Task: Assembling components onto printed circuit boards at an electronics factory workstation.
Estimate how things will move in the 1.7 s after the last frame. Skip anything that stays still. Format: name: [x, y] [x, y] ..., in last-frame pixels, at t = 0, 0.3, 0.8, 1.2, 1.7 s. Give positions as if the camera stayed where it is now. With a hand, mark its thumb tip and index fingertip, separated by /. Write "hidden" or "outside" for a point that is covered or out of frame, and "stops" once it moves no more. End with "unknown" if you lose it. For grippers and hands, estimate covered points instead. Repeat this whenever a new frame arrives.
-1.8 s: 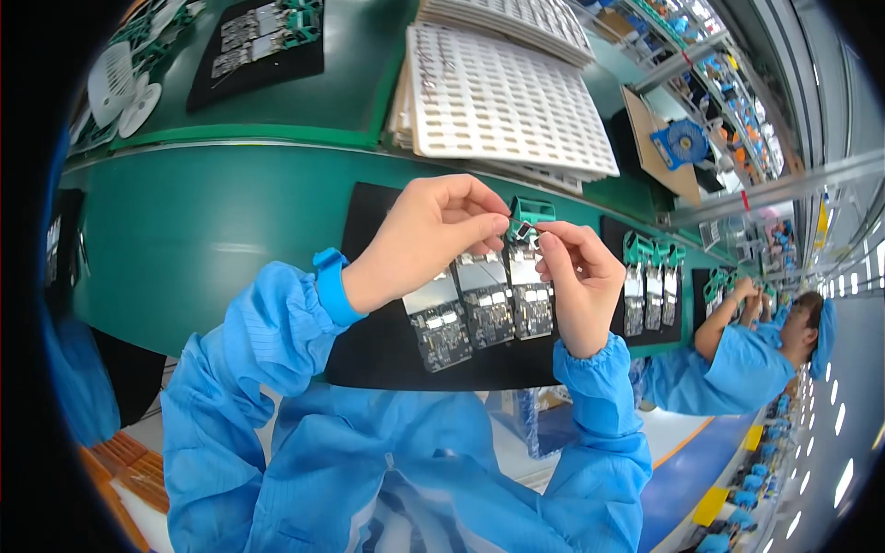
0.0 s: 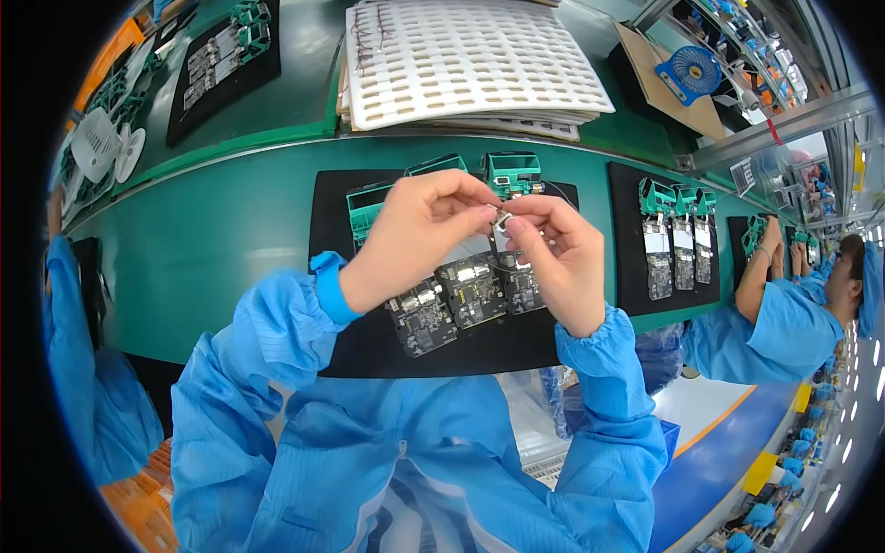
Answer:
small black and silver component with thin wire: [503, 220] [433, 222] [435, 210] [438, 209] [422, 234]
left hand: [489, 213]/[497, 198] [418, 212]/[427, 201] [418, 203]/[429, 187] [403, 221]/[427, 188] [407, 238]/[420, 197]
right hand: [515, 224]/[512, 205] [450, 229]/[452, 223] [451, 213]/[460, 212] [454, 214]/[461, 213] [432, 221]/[433, 217]

